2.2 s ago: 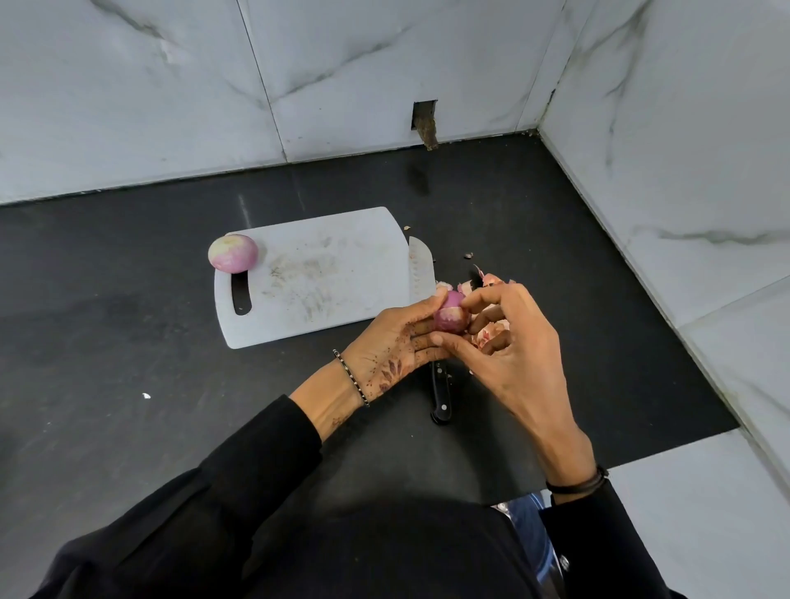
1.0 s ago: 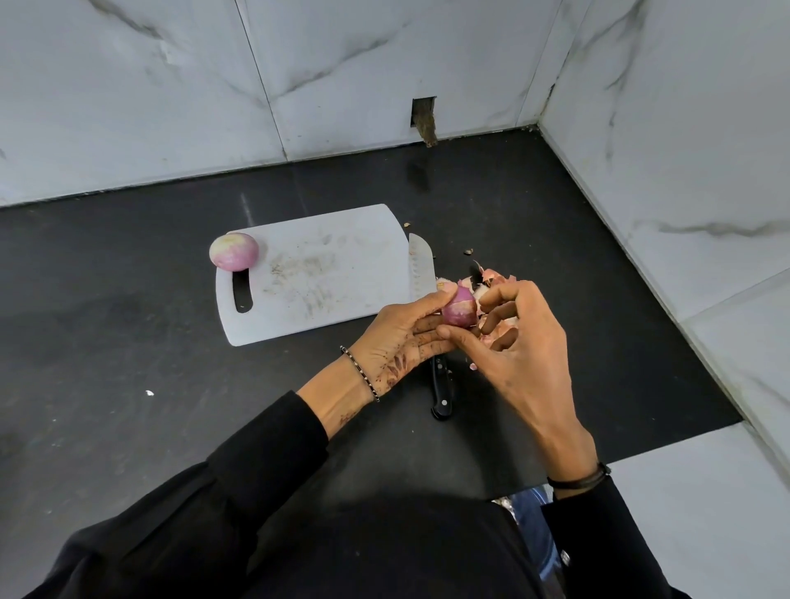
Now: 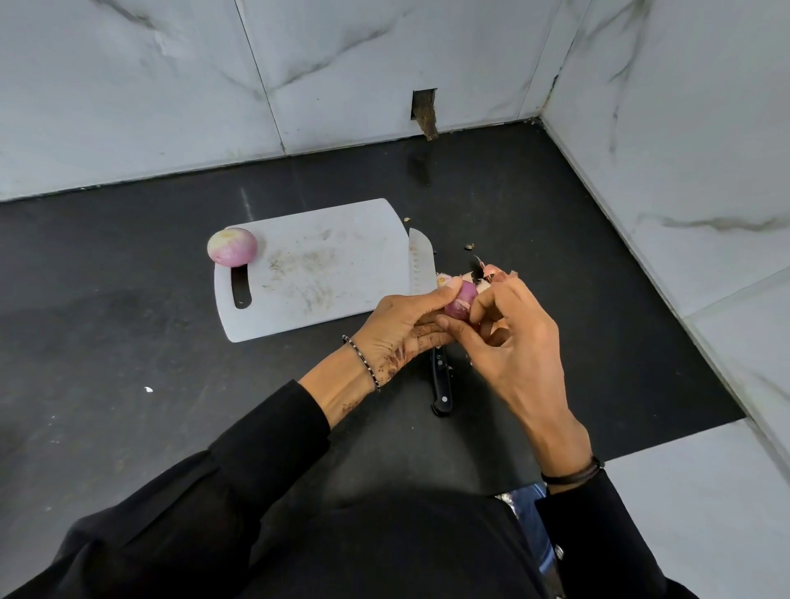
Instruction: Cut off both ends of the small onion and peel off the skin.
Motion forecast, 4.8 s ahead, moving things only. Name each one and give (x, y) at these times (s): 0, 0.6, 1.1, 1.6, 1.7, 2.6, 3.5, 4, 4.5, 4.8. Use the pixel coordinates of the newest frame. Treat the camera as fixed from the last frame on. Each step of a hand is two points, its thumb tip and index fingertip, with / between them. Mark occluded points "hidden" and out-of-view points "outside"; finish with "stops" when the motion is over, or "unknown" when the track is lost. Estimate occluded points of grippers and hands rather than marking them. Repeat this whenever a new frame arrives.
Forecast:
small purple onion: (459, 300) (456, 302) (456, 309) (445, 308) (442, 306) (450, 318) (467, 310) (456, 308) stops
left hand: (456, 288)/(463, 302) (455, 286)/(457, 297) (458, 290)/(456, 306) (448, 290)/(462, 325) (446, 291)/(465, 324) (448, 296)/(458, 325) (462, 299)/(467, 302) (453, 291)/(447, 295) (446, 292)/(445, 311) (459, 294)/(456, 302)
right hand: (443, 321)/(475, 322) (473, 311)/(473, 306) (471, 325)/(470, 324) (477, 329)/(473, 333) (481, 325)/(474, 327) (505, 314)/(516, 304) (467, 326)/(478, 307) (467, 329)/(466, 325) (456, 342)/(455, 334) (459, 335)/(458, 329)

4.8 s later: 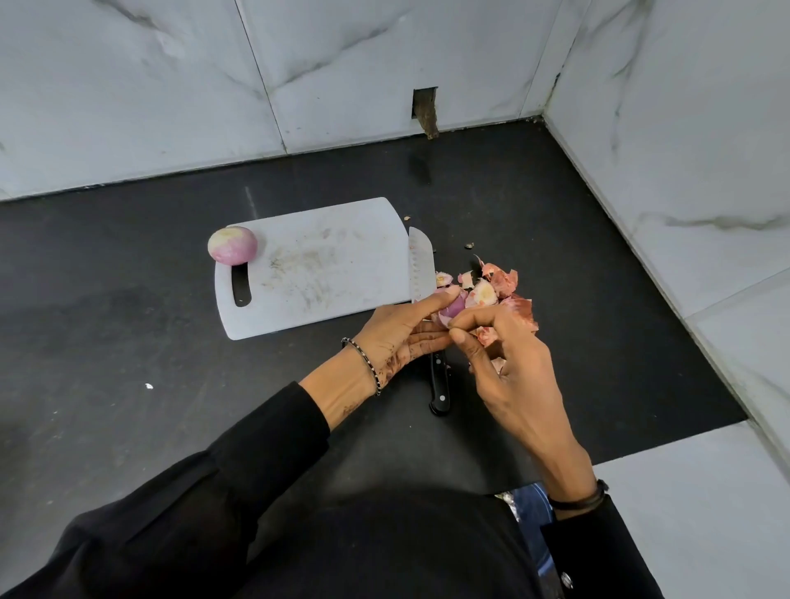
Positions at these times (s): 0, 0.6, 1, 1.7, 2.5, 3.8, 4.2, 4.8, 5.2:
small purple onion: (452, 308) (436, 297) (437, 303) (453, 309) (451, 314) (442, 308) (446, 306) stops
left hand: (457, 292)/(454, 301) (434, 279)/(456, 314) (436, 286)/(449, 310) (450, 291)/(465, 306) (452, 296)/(453, 313) (435, 292)/(446, 311) (444, 285)/(460, 306) (450, 287)/(457, 312) (451, 282)/(461, 311)
right hand: (456, 333)/(455, 327) (505, 315)/(502, 316) (513, 302)/(507, 297) (462, 324)/(469, 297) (466, 327)/(467, 322) (483, 319)/(484, 311) (450, 329)/(461, 302) (437, 330)/(463, 309) (437, 329)/(470, 295)

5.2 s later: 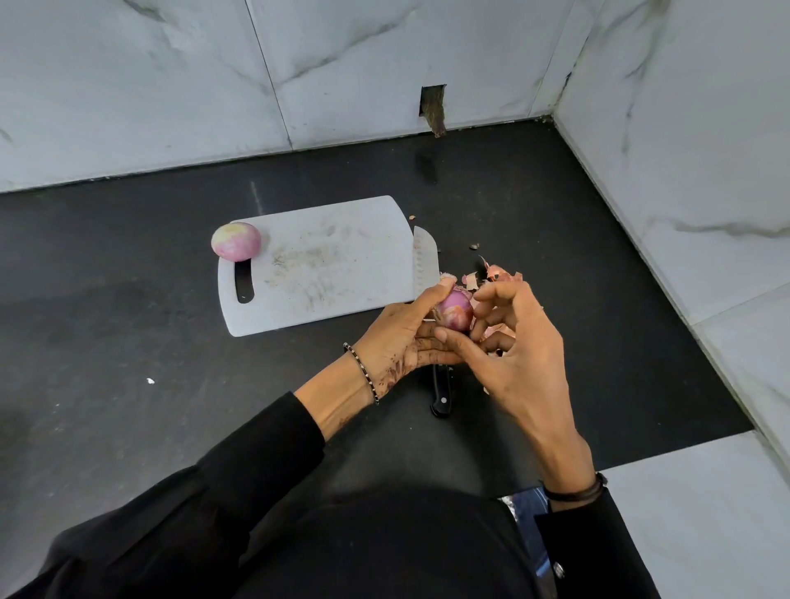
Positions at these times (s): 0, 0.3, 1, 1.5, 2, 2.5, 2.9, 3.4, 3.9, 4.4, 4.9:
small purple onion: (454, 310) (446, 313) (449, 306) (463, 316) (464, 319) (467, 318) (471, 318) (466, 313) (467, 314) (457, 308) (448, 308)
left hand: (455, 284)/(465, 314) (446, 282)/(459, 326) (453, 277)/(474, 318) (461, 283)/(471, 333) (466, 291)/(462, 332) (467, 293)/(462, 337) (469, 286)/(474, 334) (460, 282)/(466, 331) (461, 285)/(466, 332) (459, 272)/(473, 316) (445, 274)/(465, 321)
right hand: (440, 332)/(474, 298) (462, 318)/(457, 313) (500, 301)/(487, 289) (450, 333)/(475, 306) (448, 336)/(476, 322) (452, 332)/(473, 338) (452, 331)/(485, 306) (451, 328)/(479, 315) (448, 333)/(486, 320) (470, 317)/(470, 315) (489, 328)/(493, 317)

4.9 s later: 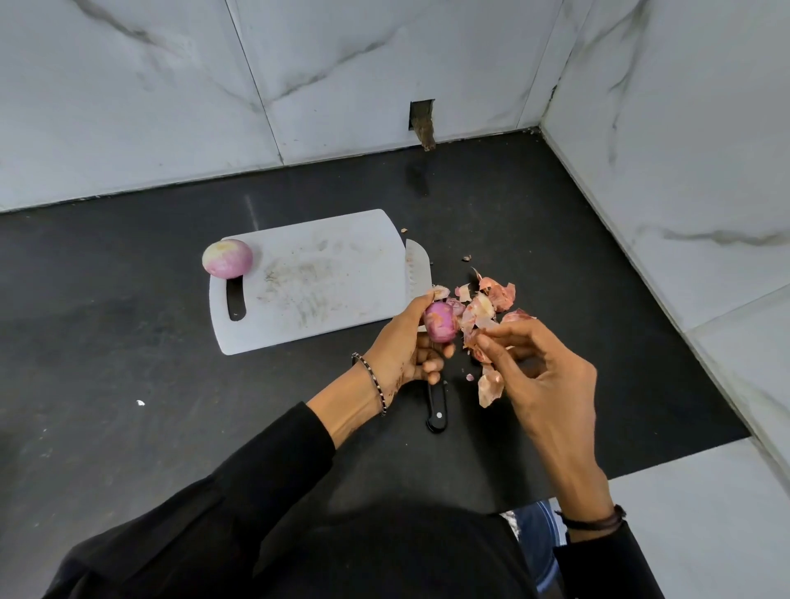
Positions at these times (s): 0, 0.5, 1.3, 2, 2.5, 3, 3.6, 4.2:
left hand: (438, 289)/(459, 334) (447, 288)/(466, 341) (449, 282)/(455, 334) (432, 286)/(465, 309) (434, 289)/(459, 315) (444, 294)/(454, 321) (445, 288)/(441, 335) (437, 302)/(441, 338)
right hand: (482, 342)/(485, 331) (460, 333)/(473, 316) (434, 341)/(451, 325) (429, 346)/(456, 321) (430, 344)/(450, 325) (440, 343)/(452, 334) (453, 332)/(452, 320) (458, 322)/(456, 330)

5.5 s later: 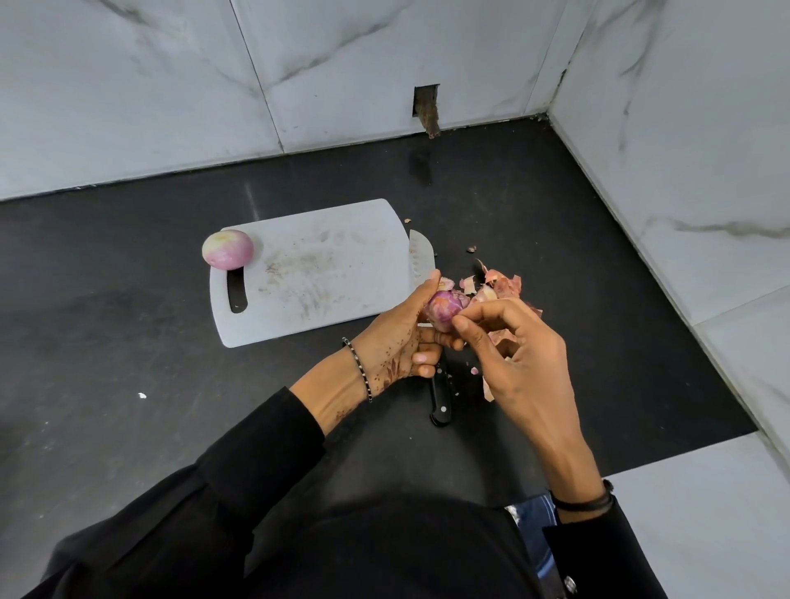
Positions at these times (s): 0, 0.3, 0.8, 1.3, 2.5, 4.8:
left hand: (440, 271)/(466, 325) (440, 275)/(459, 336) (434, 279)/(459, 331) (444, 282)/(462, 324) (454, 274)/(460, 309) unknown
right hand: (461, 320)/(459, 317) (455, 332)/(452, 330) (491, 313)/(489, 309) (504, 315)/(504, 304) (452, 324)/(473, 322) (514, 234)/(454, 265)

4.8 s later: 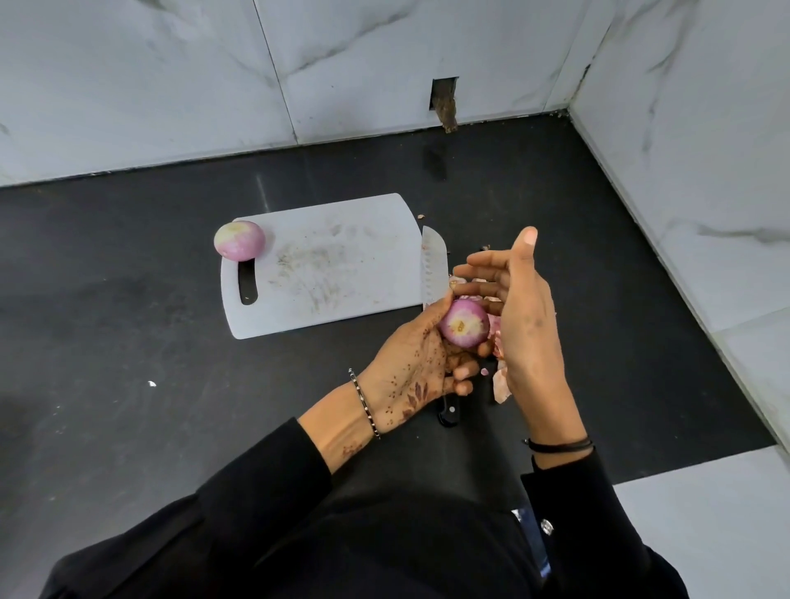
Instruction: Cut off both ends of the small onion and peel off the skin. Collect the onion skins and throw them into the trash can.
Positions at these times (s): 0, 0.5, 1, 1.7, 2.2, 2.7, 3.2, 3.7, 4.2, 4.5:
small purple onion: hidden (467, 334) (466, 336) (454, 346) (339, 286) (283, 244) (290, 251) stops
right hand: (533, 234)/(468, 264) (539, 234)/(502, 266) (486, 253)/(479, 265) (471, 265)/(458, 295) (336, 292)/(354, 270) (266, 256)/(286, 231) (278, 264)/(303, 234) (356, 281)/(366, 282) (432, 351)/(458, 340) (440, 344)/(446, 355)

